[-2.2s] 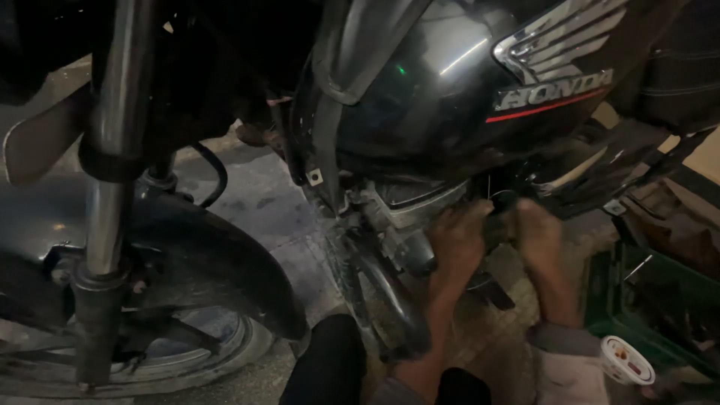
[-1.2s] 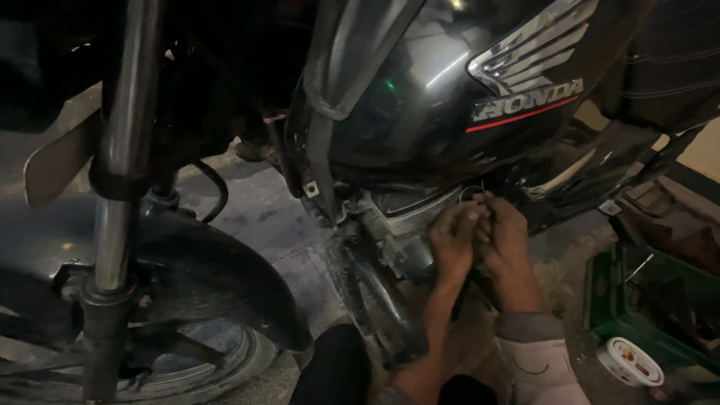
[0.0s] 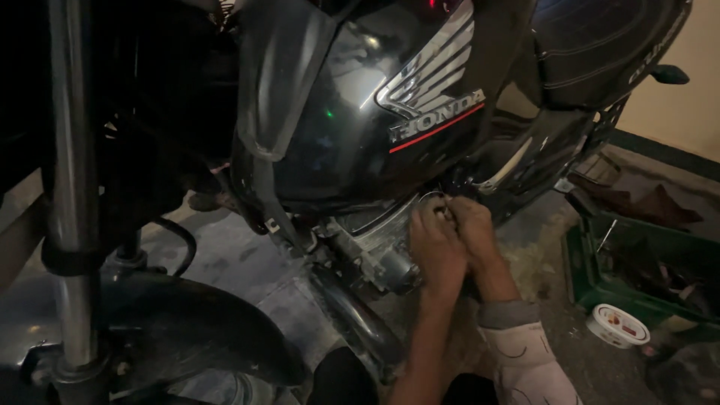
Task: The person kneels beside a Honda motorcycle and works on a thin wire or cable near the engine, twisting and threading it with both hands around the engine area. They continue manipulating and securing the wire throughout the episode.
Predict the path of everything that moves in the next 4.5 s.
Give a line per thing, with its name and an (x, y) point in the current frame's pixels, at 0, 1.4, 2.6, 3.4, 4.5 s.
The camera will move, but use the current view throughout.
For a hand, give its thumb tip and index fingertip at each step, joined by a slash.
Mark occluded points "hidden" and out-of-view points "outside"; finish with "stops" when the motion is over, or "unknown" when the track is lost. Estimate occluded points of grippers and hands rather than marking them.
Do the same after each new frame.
thin silver wire: (434, 198) (443, 201) (440, 205) (449, 217) (445, 211)
left hand: (441, 211)/(441, 202) (442, 213)/(440, 214) (450, 236)/(438, 230) outside/(461, 378) (446, 218)/(449, 211)
right hand: (452, 198)/(446, 212) (453, 196)/(448, 206) (453, 195)/(454, 205) (458, 197)/(460, 209) (467, 193)/(463, 209)

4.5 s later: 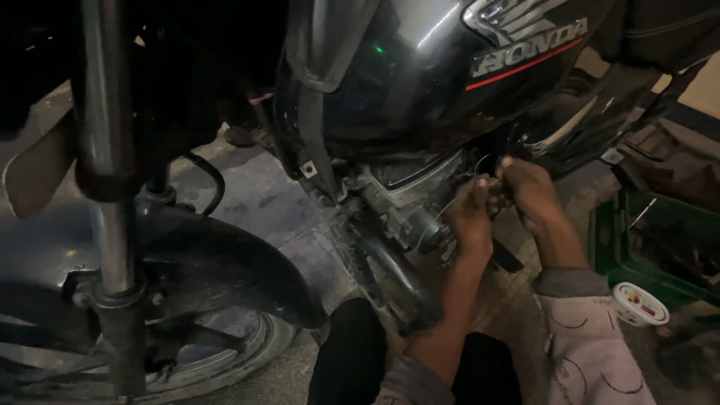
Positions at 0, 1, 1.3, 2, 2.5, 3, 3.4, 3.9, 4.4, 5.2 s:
thin silver wire: (480, 174) (489, 185) (491, 185) (490, 184) (488, 181) (489, 175) (489, 162) (490, 168) (501, 162) (478, 194)
left hand: (480, 183)/(482, 177) (482, 191)/(485, 185) (480, 197)/(486, 190) (457, 195)/(463, 193) (464, 182)/(469, 182) (482, 179)/(478, 174) (488, 176)/(489, 178) (485, 184)/(483, 193) (473, 191)/(473, 185) (464, 277)/(474, 276)
right hand: (506, 158)/(499, 174) (503, 161)/(507, 160) (506, 159)/(511, 158) (506, 160)/(508, 161) stops

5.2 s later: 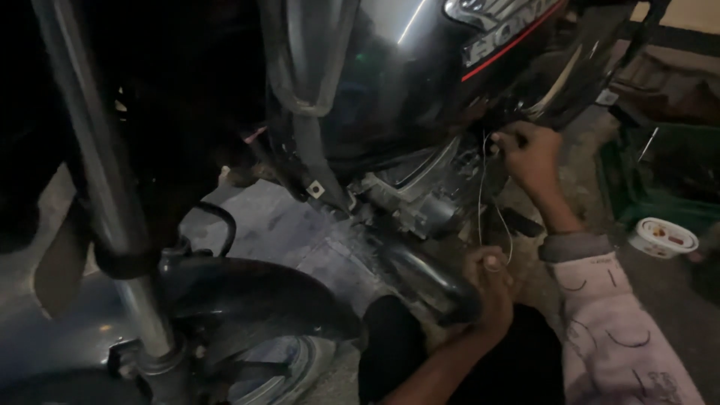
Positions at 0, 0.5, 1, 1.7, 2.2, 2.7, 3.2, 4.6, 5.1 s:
thin silver wire: (484, 174) (478, 171) (498, 176) (480, 160) (484, 164) (483, 156) (481, 155) (483, 169) (484, 172)
left hand: (490, 258)/(499, 254) (479, 254)/(485, 253) (528, 325)/(517, 318) (455, 220)/(452, 212) (456, 172)/(452, 166) (472, 158)/(463, 148) (482, 167)/(463, 153) (468, 216)/(480, 212) (497, 212)/(499, 201)
right hand: (497, 132)/(502, 134) (492, 146)/(500, 142) (502, 140)/(508, 136) (493, 140)/(498, 133) (495, 142)/(499, 133) (495, 148)/(498, 140) stops

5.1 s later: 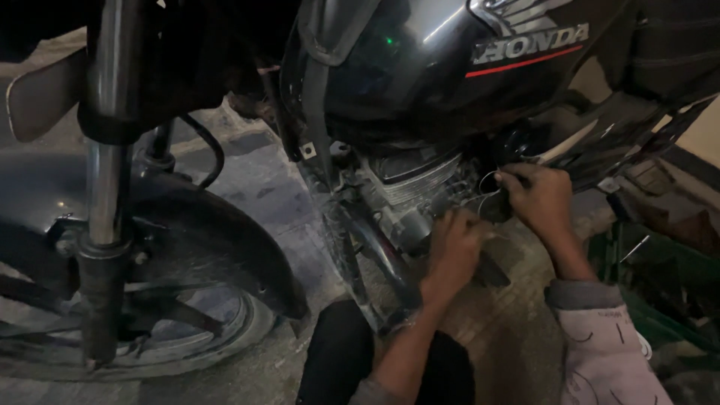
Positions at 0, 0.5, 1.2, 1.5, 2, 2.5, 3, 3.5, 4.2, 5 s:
left hand: (486, 236)/(491, 226) (493, 278)/(474, 272) (482, 323)/(478, 313) (441, 299)/(451, 300) (438, 256)/(443, 262) (469, 181)/(470, 184) (477, 180)/(479, 170) (471, 191)/(473, 180) (489, 187)/(490, 180) (480, 185)/(473, 186)

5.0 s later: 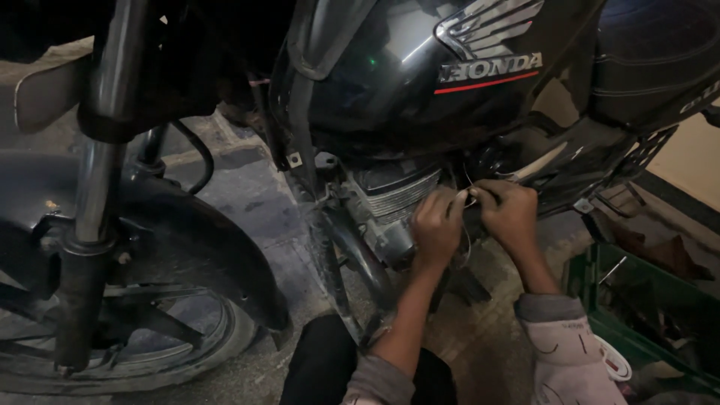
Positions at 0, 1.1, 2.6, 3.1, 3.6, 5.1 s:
left hand: (463, 194)/(456, 195) (437, 203)/(450, 198) (471, 208)/(473, 201) (484, 225)/(472, 218) (423, 206)/(432, 201) (415, 202)/(414, 187)

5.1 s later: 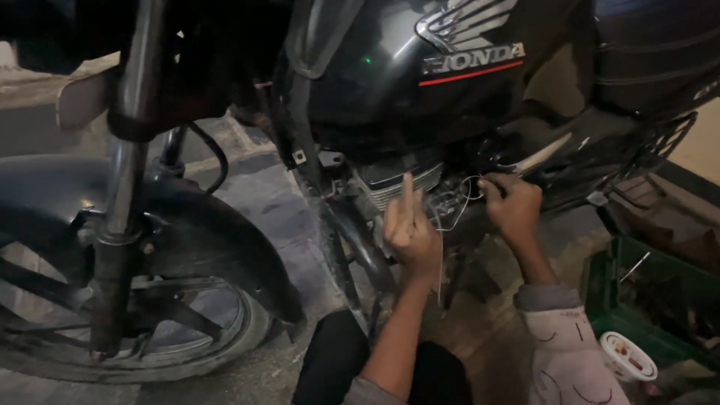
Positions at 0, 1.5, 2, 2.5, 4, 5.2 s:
left hand: (412, 191)/(410, 176) (464, 185)/(472, 190) (475, 194)/(468, 194) (466, 194)/(464, 186) (467, 192)/(451, 190) (432, 203)/(451, 195)
right hand: (482, 181)/(488, 173) (484, 181)/(486, 175) (480, 184)/(483, 179) (482, 184)/(484, 178) (478, 194)/(479, 186) (608, 173)/(603, 172)

